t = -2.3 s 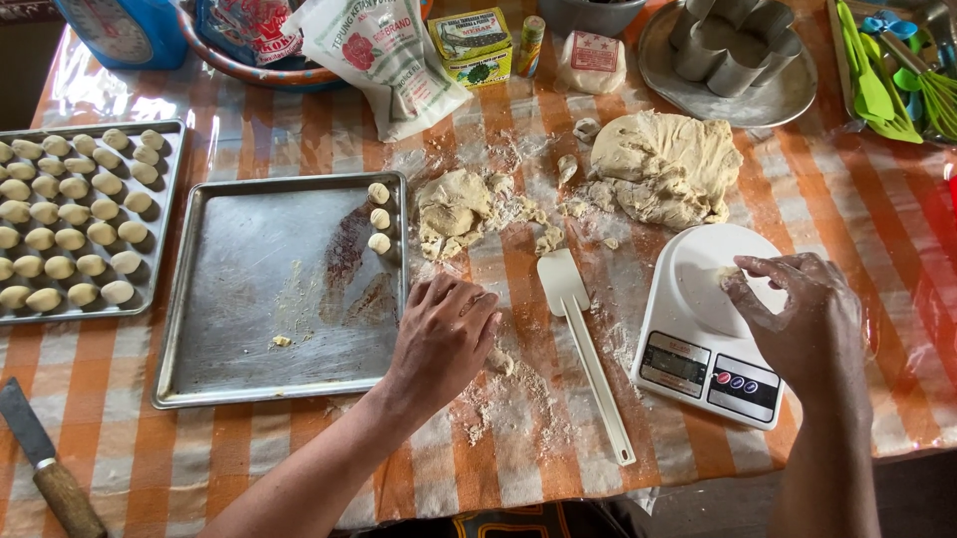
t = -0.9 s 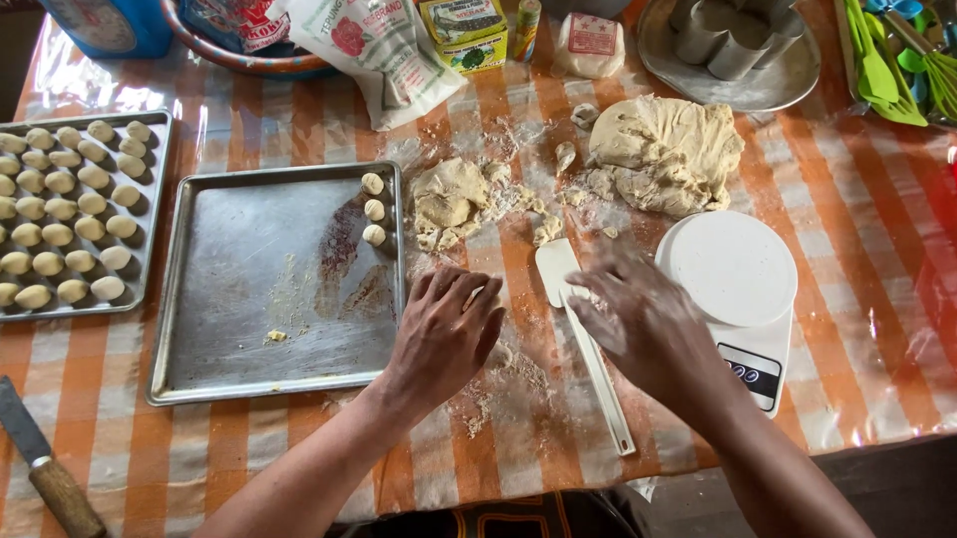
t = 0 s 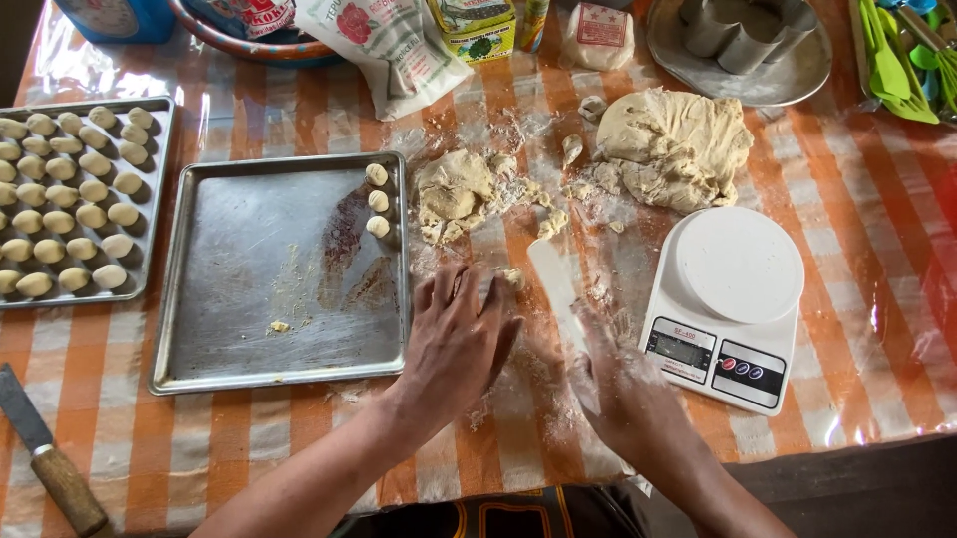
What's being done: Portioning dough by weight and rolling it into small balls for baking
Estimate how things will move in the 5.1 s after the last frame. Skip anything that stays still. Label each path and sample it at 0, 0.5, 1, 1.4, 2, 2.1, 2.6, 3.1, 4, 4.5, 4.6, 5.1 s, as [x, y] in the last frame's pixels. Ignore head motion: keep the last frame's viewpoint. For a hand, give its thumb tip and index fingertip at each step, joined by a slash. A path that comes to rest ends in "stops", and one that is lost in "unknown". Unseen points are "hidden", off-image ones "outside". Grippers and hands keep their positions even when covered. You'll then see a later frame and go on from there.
white plastic spatula: [570, 320] [549, 321] [550, 334] [554, 337] [565, 309] [547, 316] [550, 327] [545, 336] [553, 333] [546, 324] stops
left hand: [522, 320]/[502, 278] [528, 334]/[512, 271] [530, 321]/[497, 265] [534, 322]/[491, 309] [530, 345]/[503, 271] [533, 339]/[510, 274] [536, 352]/[509, 282] [510, 337]/[506, 295] [518, 336]/[500, 265] [537, 355]/[512, 279] [527, 349]/[499, 335] [543, 353]/[504, 271]
right hand: [573, 375]/[577, 305] [553, 375]/[554, 304] [560, 394]/[555, 318] [561, 393]/[554, 316] [569, 358]/[565, 289] [540, 365]/[551, 301] [555, 384]/[561, 326] [558, 395]/[551, 339] [560, 387]/[559, 317] [551, 378]/[548, 315] [553, 391]/[554, 315] [552, 370]/[549, 309]

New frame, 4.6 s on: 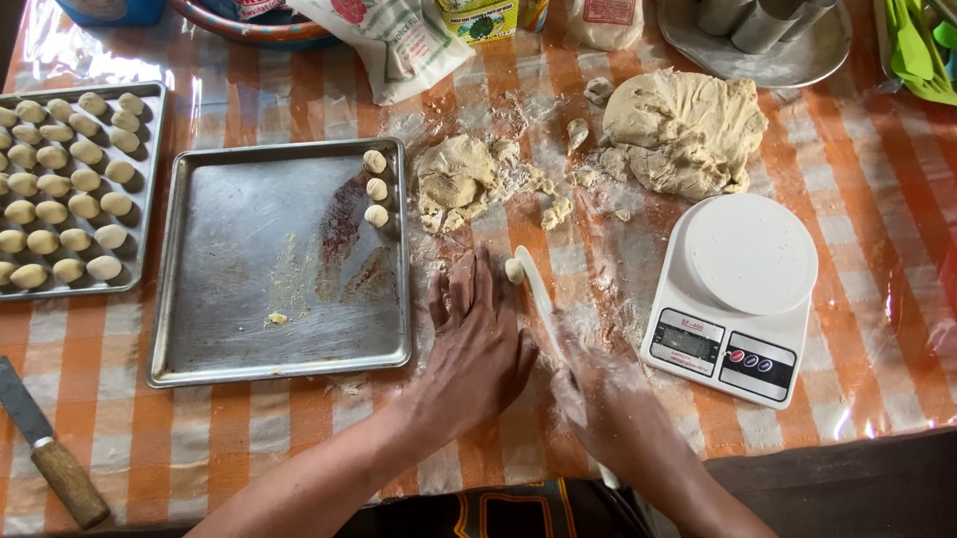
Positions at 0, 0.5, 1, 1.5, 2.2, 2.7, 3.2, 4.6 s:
white plastic spatula: [549, 323] [546, 317] [545, 323] [558, 308] [570, 303] [562, 326] [573, 329] [560, 322]
left hand: [529, 342]/[501, 327] [545, 346]/[505, 262] [446, 338]/[506, 262] [537, 346]/[504, 267] [533, 340]/[505, 271] [461, 326]/[500, 313] [483, 310]/[515, 271] [536, 346]/[508, 270]
right hand: [555, 384]/[558, 307] [555, 364]/[552, 301] [559, 379]/[545, 338] [564, 366]/[560, 292] [582, 359]/[570, 296] [567, 386]/[570, 310] [584, 385]/[583, 307] [566, 384]/[568, 312]

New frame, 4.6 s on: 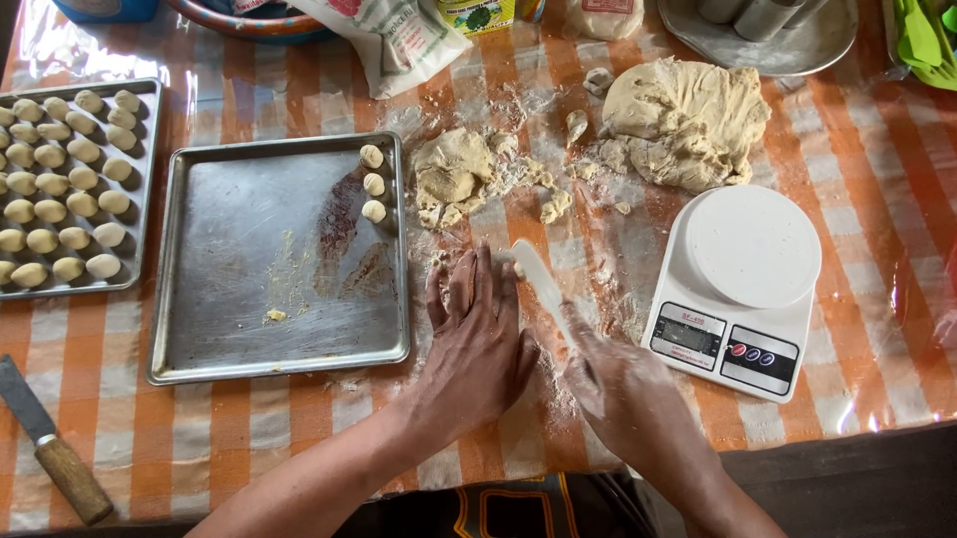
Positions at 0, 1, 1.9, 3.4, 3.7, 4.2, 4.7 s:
white plastic spatula: [559, 315] [585, 304] [565, 323] [577, 306] [572, 318] [558, 325] [566, 309]
left hand: [535, 340]/[506, 264] [538, 330]/[508, 254] [549, 342]/[522, 267] [518, 335]/[510, 269] [451, 322]/[508, 254] [484, 333]/[504, 294] [533, 330]/[505, 258]
right hand: [565, 378]/[567, 306] [596, 359]/[601, 295] [570, 383]/[571, 314] [585, 356]/[582, 294] [577, 380]/[584, 305] [564, 388]/[569, 306] [563, 369]/[559, 309]

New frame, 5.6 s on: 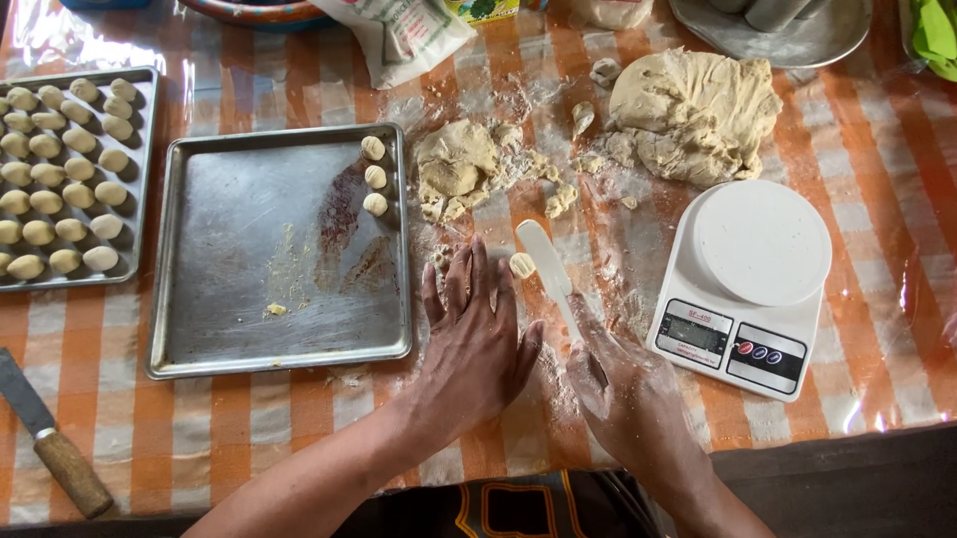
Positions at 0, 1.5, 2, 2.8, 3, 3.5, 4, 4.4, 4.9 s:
white plastic spatula: [564, 302] [579, 294] [578, 294] [565, 309] [562, 323] [578, 300] [563, 305] [557, 310] [562, 302]
left hand: [538, 327]/[504, 264] [552, 329]/[511, 258] [551, 341]/[513, 265] [562, 346]/[523, 264] [543, 326]/[518, 261] [536, 319]/[509, 245] [550, 336]/[507, 262] stops
right hand: [572, 362]/[574, 295] [587, 342]/[581, 279] [585, 342]/[580, 281] [566, 361]/[569, 298] [569, 395]/[574, 318] [589, 360]/[583, 297] [575, 360]/[568, 295] [568, 367]/[558, 301] [572, 360]/[567, 296]

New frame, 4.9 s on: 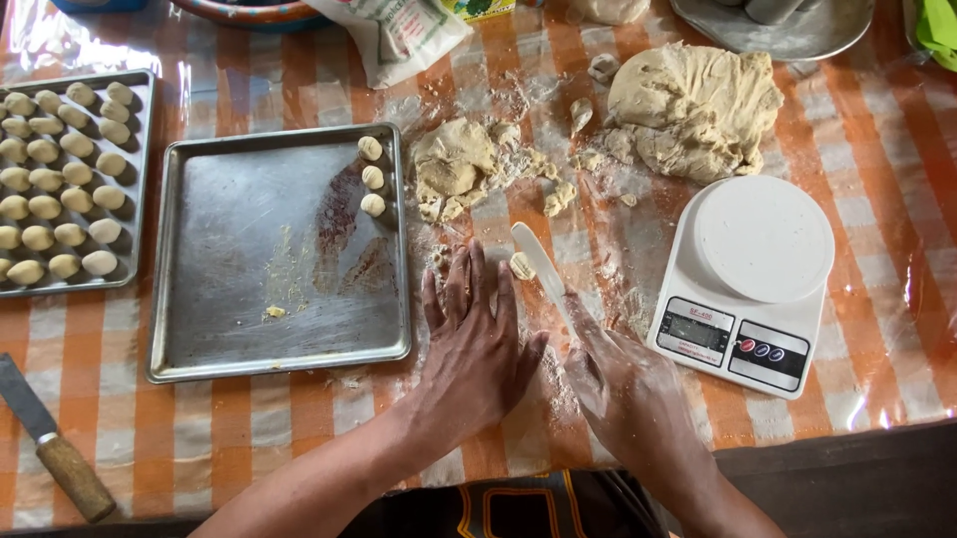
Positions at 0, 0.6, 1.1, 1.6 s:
white plastic spatula: [561, 300] [580, 293] [582, 294] [558, 308]
right hand: [571, 359]/[565, 295] [596, 350]/[587, 286] [588, 345]/[582, 285] [575, 370]/[566, 298]

